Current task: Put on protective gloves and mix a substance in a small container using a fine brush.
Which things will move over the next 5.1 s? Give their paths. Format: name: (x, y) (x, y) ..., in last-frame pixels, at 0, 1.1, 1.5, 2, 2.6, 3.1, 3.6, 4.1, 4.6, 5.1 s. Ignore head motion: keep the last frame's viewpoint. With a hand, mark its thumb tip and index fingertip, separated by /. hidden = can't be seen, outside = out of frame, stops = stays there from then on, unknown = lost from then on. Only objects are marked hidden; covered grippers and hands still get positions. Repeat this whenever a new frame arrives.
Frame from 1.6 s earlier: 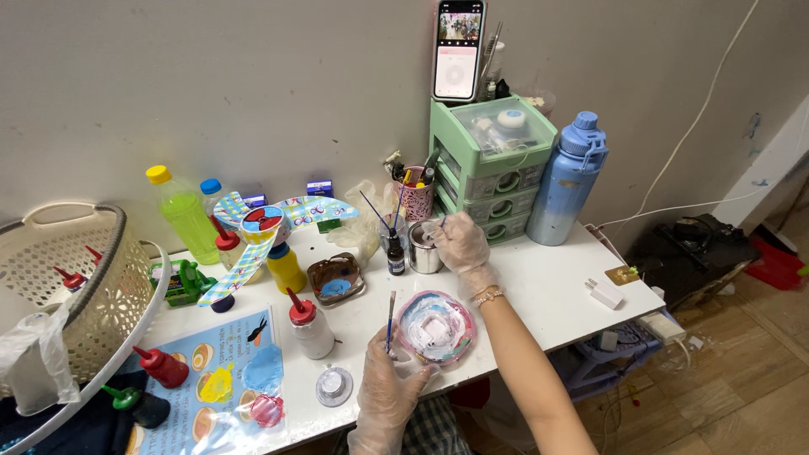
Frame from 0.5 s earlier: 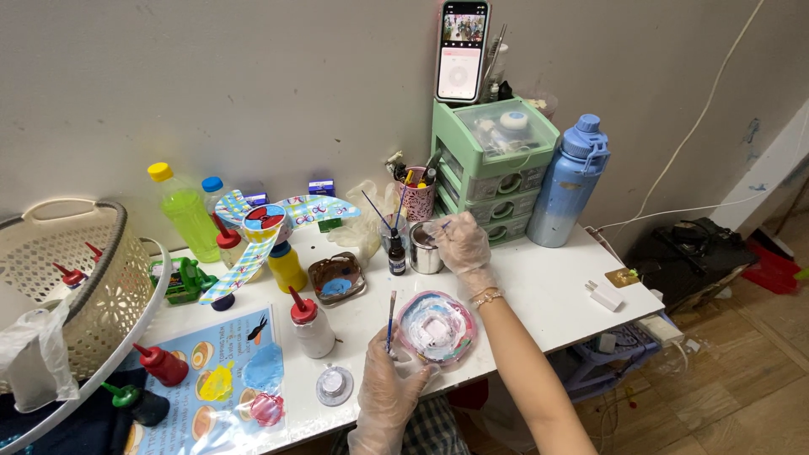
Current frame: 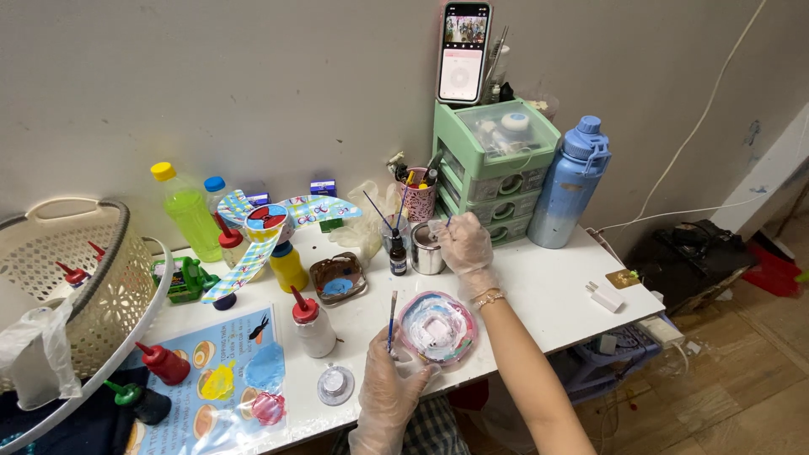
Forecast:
fine blue-handled paintbrush: (445, 227) (455, 227) (467, 224) (452, 230) (444, 233) (447, 228) (447, 227) (453, 225) (443, 221) (430, 220)
right hand: (434, 224)/(448, 232) (459, 213)/(460, 218) (474, 210)/(474, 211) (439, 222)/(465, 242) (434, 225)/(453, 234) (435, 223)/(448, 235) (434, 222)/(452, 234) (442, 221)/(449, 225) (433, 223)/(442, 226) (412, 215)/(427, 223)

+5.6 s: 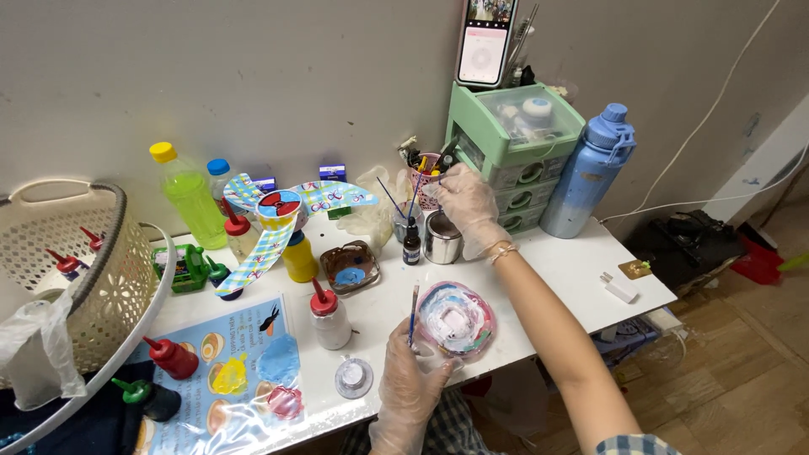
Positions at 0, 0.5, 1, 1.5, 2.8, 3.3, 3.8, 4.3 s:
fine blue-handled paintbrush: (440, 202) (440, 207) (448, 206) (449, 209) (445, 206) (450, 205) (462, 186) (452, 208)
right hand: (426, 185)/(437, 191) (429, 195)/(439, 195) (432, 197)/(449, 199) (435, 200)/(446, 203) (430, 192)/(448, 202) (441, 173)/(454, 193) (460, 147)/(480, 163) (444, 183)/(461, 202)

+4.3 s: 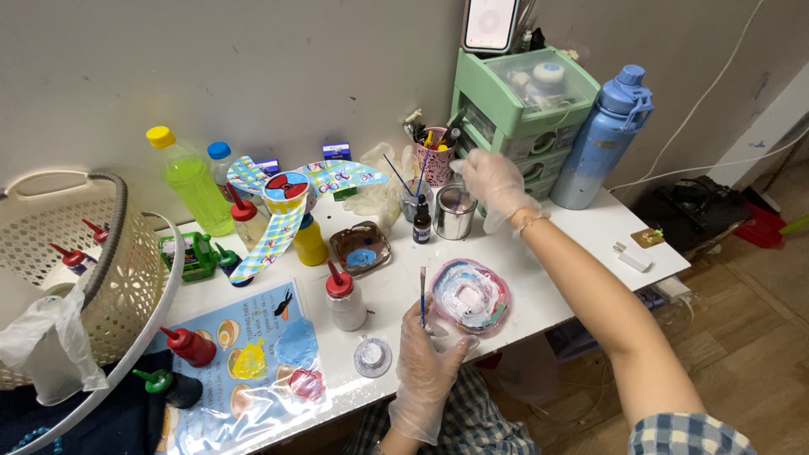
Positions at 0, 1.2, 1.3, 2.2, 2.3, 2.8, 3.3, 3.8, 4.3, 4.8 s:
fine blue-handled paintbrush: (464, 183) (471, 167) (474, 163) (472, 169) (468, 173) (473, 171) (478, 173) (462, 187) stops
right hand: (455, 158)/(473, 176) (483, 140)/(483, 148) (489, 139)/(487, 141) (471, 153)/(481, 155) (469, 156)/(479, 161) (477, 153)/(479, 155) (489, 140)/(497, 157) (451, 168)/(468, 185) (456, 163)/(474, 181) (458, 158)/(466, 178)

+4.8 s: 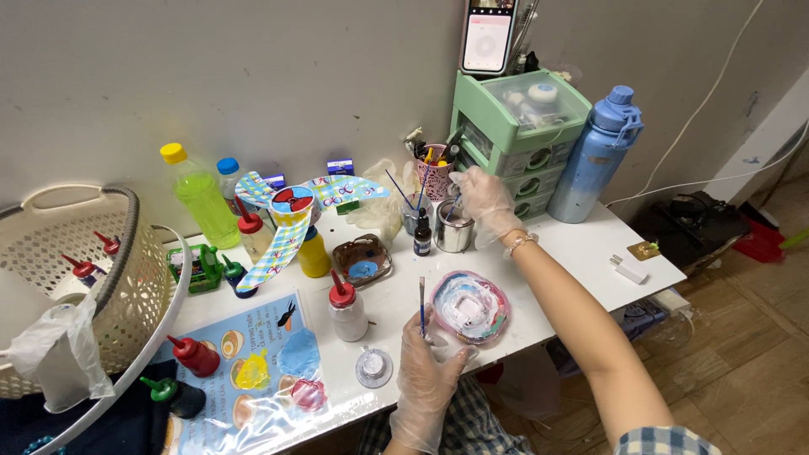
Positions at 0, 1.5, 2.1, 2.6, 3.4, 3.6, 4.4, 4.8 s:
fine blue-handled paintbrush: (460, 197) (459, 197) (461, 204) (469, 202) (466, 198) (466, 203) (473, 184) (477, 180)
right hand: (458, 173)/(465, 193) (457, 174)/(467, 194) (465, 179)/(474, 189) (470, 175)/(480, 187) (461, 170)/(478, 187) (462, 175)/(475, 192) (478, 153)/(492, 164) (489, 147)/(499, 158)

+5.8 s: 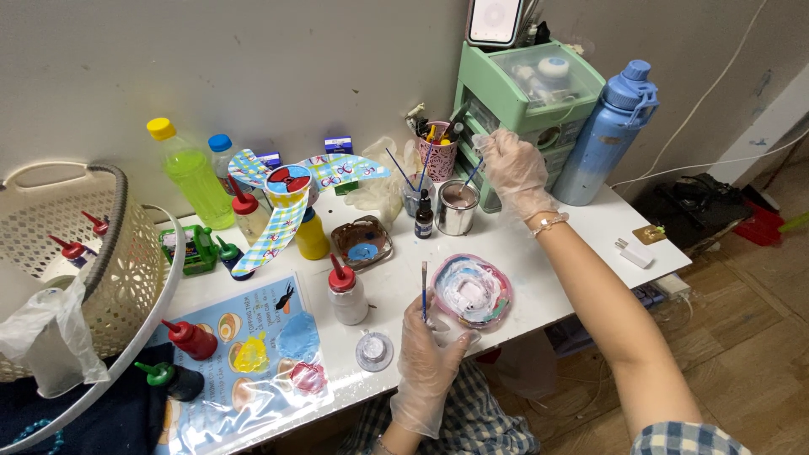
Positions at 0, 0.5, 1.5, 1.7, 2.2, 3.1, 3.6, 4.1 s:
fine blue-handled paintbrush: (478, 167) (477, 158) (477, 165) (477, 159) (471, 181) (466, 186) stops
right hand: (480, 136)/(495, 145) (480, 126)/(499, 138) (486, 136)/(494, 140) (485, 131)/(492, 137) (475, 149)/(485, 173) (460, 166)/(476, 185) stops

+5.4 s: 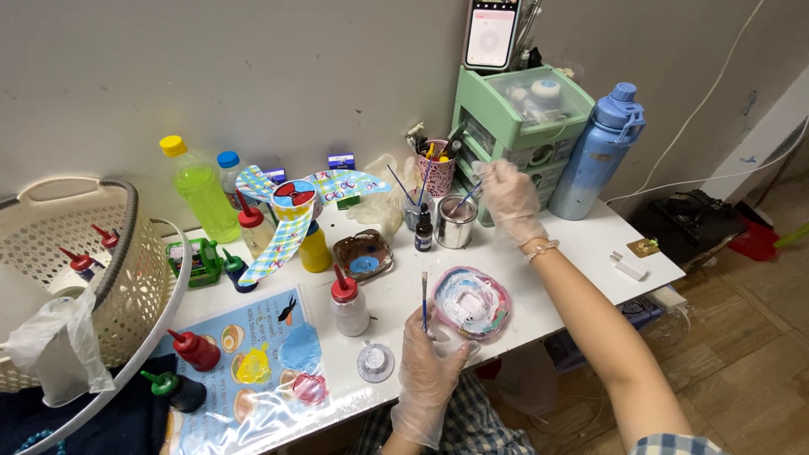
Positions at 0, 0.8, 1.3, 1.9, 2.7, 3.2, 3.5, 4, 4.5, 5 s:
fine blue-handled paintbrush: (474, 190) (489, 187) (494, 184) (490, 186) (494, 197) (493, 198) (501, 191) (500, 191) (502, 209) (508, 226)
right hand: (479, 163)/(490, 180) (508, 165)/(508, 168) (512, 165)/(510, 168) (512, 167)/(505, 171) (521, 176)/(510, 177) (512, 174)/(506, 178) (540, 156)/(537, 169) (551, 164)/(534, 177) (552, 216)/(532, 209) (553, 240)/(545, 238)

